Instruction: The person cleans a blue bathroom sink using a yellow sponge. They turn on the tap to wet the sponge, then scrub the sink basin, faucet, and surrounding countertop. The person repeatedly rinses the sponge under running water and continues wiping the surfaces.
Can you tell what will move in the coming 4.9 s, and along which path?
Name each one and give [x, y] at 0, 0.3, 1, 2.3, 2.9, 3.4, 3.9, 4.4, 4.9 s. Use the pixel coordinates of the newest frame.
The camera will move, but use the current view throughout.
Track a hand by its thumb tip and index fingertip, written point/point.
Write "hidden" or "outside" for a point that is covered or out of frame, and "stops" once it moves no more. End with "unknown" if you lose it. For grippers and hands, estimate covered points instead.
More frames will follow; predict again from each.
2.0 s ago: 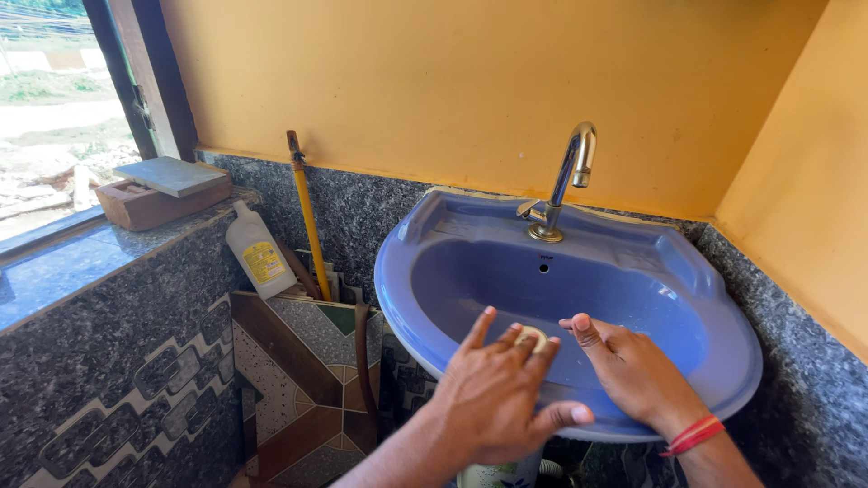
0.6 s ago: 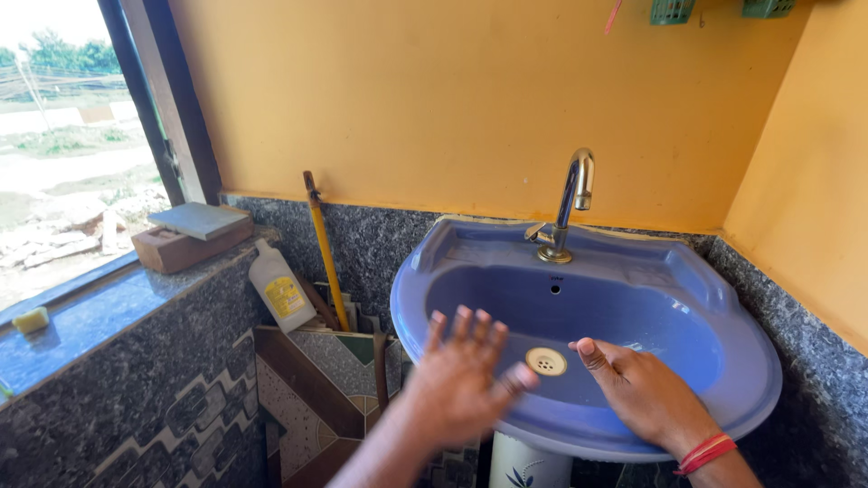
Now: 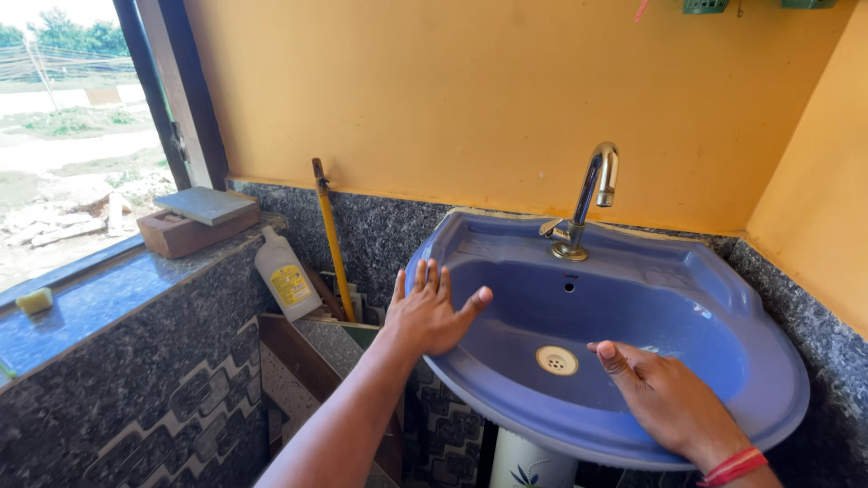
left hand: [489, 292]/[439, 262] [508, 317]/[453, 278] [473, 257]/[427, 238] [479, 278]/[416, 262] [445, 226]/[399, 231] [481, 291]/[425, 263] [485, 250]/[429, 218] [486, 276]/[434, 243] [478, 246]/[426, 217]
right hand: [598, 346]/[599, 355] [599, 345]/[603, 353] [599, 346]/[600, 354] [592, 347]/[604, 356] [592, 345]/[602, 352] [580, 354]/[599, 354] [552, 356]/[578, 352] [564, 362]/[581, 357] [559, 361]/[582, 358]

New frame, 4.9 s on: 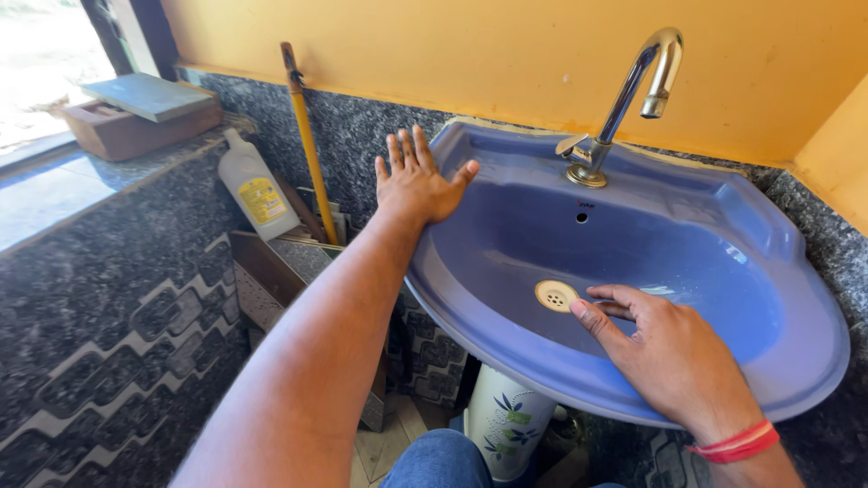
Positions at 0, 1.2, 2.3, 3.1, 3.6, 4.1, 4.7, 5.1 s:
yellow sponge: hidden [424, 205] [413, 203] [411, 172] [434, 175] [468, 151] [469, 167] [457, 163]
left hand: [477, 163]/[414, 125] [419, 221]/[396, 182] [426, 204]/[386, 183] [445, 202]/[405, 163] [467, 210]/[439, 180] [513, 181]/[471, 155] [485, 208]/[464, 185] [433, 151]/[435, 119]
right hand: [572, 307]/[596, 301] [569, 302]/[595, 295] [571, 314]/[588, 303] [570, 306]/[584, 296] [573, 313]/[591, 298] [579, 311]/[597, 269] [541, 218]/[552, 188] [472, 174]/[466, 154]

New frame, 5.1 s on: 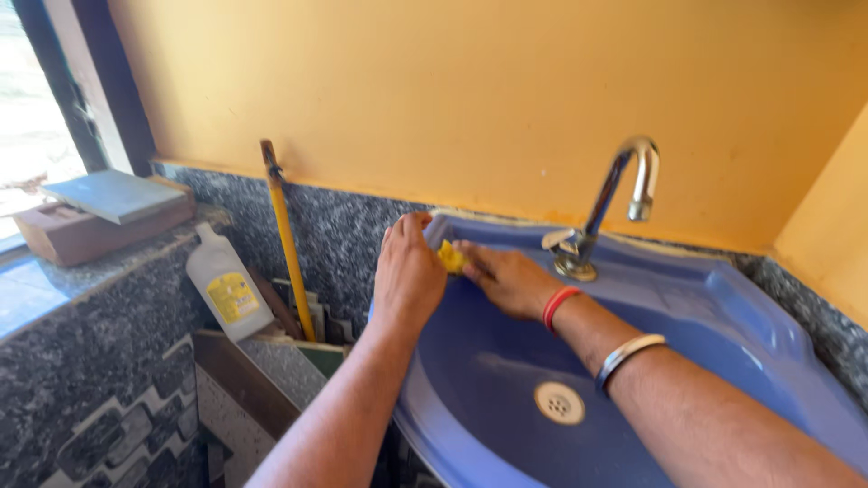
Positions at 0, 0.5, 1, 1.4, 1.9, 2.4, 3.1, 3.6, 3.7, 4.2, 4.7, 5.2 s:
yellow sponge: [450, 258] [455, 254] [451, 258] [459, 250] [442, 267] [512, 245] [444, 259] [420, 247] [412, 242] [411, 234] [415, 237] [421, 242]
left hand: [426, 250]/[428, 219] [409, 247]/[396, 217] [405, 243]/[390, 218] [404, 224]/[392, 219] [399, 215]/[389, 220] [405, 214]/[392, 218] [381, 211]/[380, 220] [354, 216]/[368, 222] [356, 211]/[370, 220] [362, 210]/[370, 222] stops
right hand: [466, 269]/[459, 247] [460, 269]/[455, 258] [456, 269]/[453, 266] [462, 258]/[459, 248] [451, 280]/[446, 276] [497, 258]/[516, 256] [448, 270]/[455, 277] [425, 284]/[410, 261] [424, 284]/[404, 262] [413, 236]/[415, 242] stops

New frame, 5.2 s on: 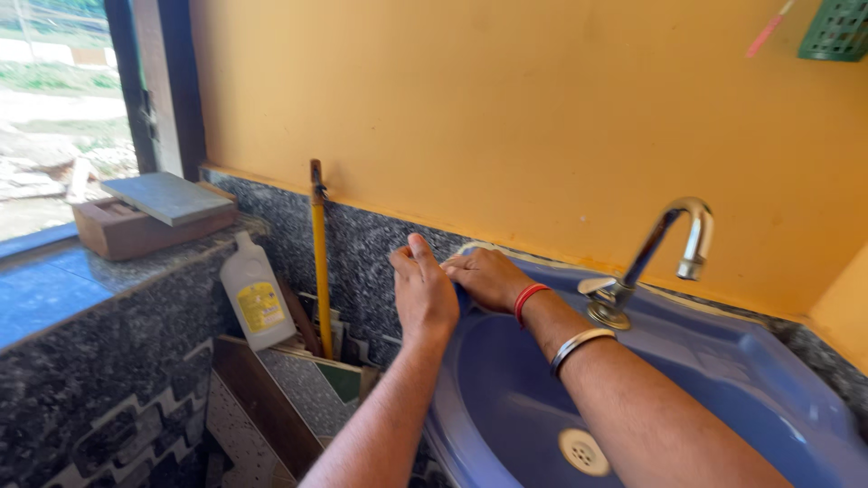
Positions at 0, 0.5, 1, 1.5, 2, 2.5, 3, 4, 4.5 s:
yellow sponge: [457, 277] [463, 283] [470, 290] [476, 261] [473, 292] [480, 259] [471, 286] [545, 270] [548, 278]
left hand: [415, 240]/[414, 251] [425, 242]/[431, 250] [435, 242]/[437, 251] [438, 241]/[439, 250] [436, 243]/[439, 250] [441, 238]/[440, 248] [427, 237]/[427, 244] [473, 260]/[445, 254] [467, 253]/[441, 254]
right hand: [450, 272]/[443, 274] [455, 336]/[446, 307] [467, 327]/[461, 306] [470, 262]/[477, 261] [469, 315]/[475, 307] [478, 269]/[481, 269] [464, 325]/[459, 285] [527, 287]/[545, 278] [510, 287]/[526, 291]

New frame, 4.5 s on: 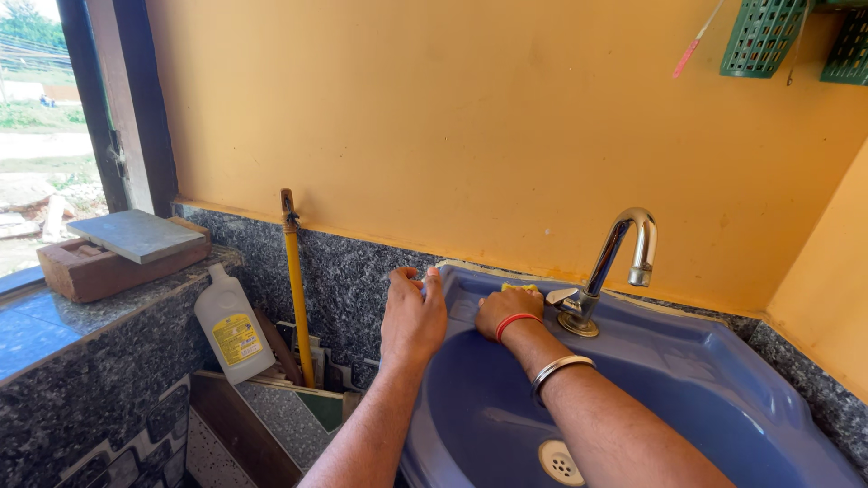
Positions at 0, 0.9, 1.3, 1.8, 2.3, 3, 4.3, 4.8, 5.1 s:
yellow sponge: [518, 289] [456, 326] [483, 317] [526, 311] [446, 330] [419, 339] [402, 378] [417, 375] [425, 373]
left hand: [433, 271]/[410, 273] [419, 267]/[404, 274] [421, 266]/[406, 275] [418, 265]/[407, 274] [391, 259]/[395, 269] [368, 260]/[390, 264] [375, 278]/[396, 280] [456, 376]/[435, 341] [450, 371]/[424, 327]
right hand: [482, 301]/[499, 303] [469, 352]/[444, 332] [498, 345]/[490, 336] [542, 334]/[535, 322] [473, 356]/[438, 329] [451, 369]/[415, 349] [453, 406]/[422, 401] [483, 368]/[455, 350] [507, 377]/[493, 355]

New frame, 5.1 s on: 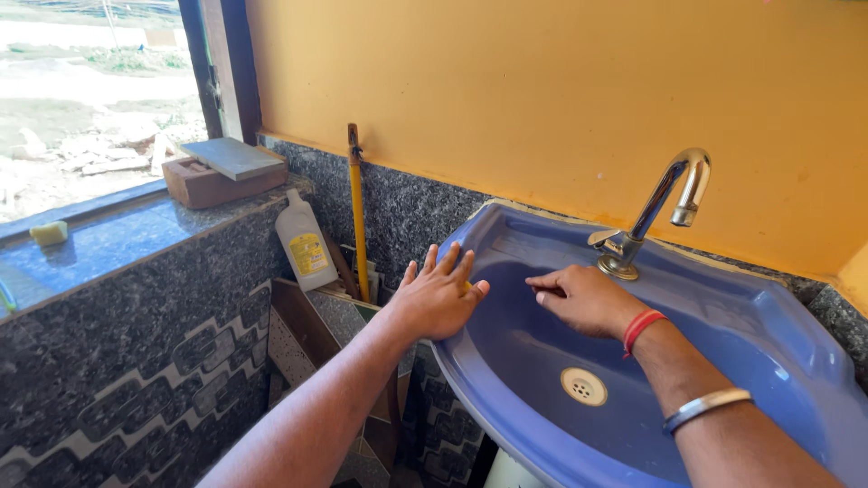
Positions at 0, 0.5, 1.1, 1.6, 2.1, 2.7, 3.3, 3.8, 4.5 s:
yellow sponge: [465, 286] [466, 288] [456, 256] [449, 283] [447, 288] [444, 293] [433, 249] [438, 265] [448, 297]
left hand: [487, 284]/[468, 249] [487, 296]/[467, 248] [465, 250]/[434, 232] [455, 271]/[442, 251] [463, 224]/[429, 234] [466, 279]/[418, 268] [456, 230]/[412, 233] [441, 227]/[411, 226] [459, 297]/[440, 272]
right hand: [540, 299]/[530, 281] [527, 309]/[520, 289] [529, 314]/[521, 294] [526, 308]/[523, 293] [520, 312]/[517, 296] stops

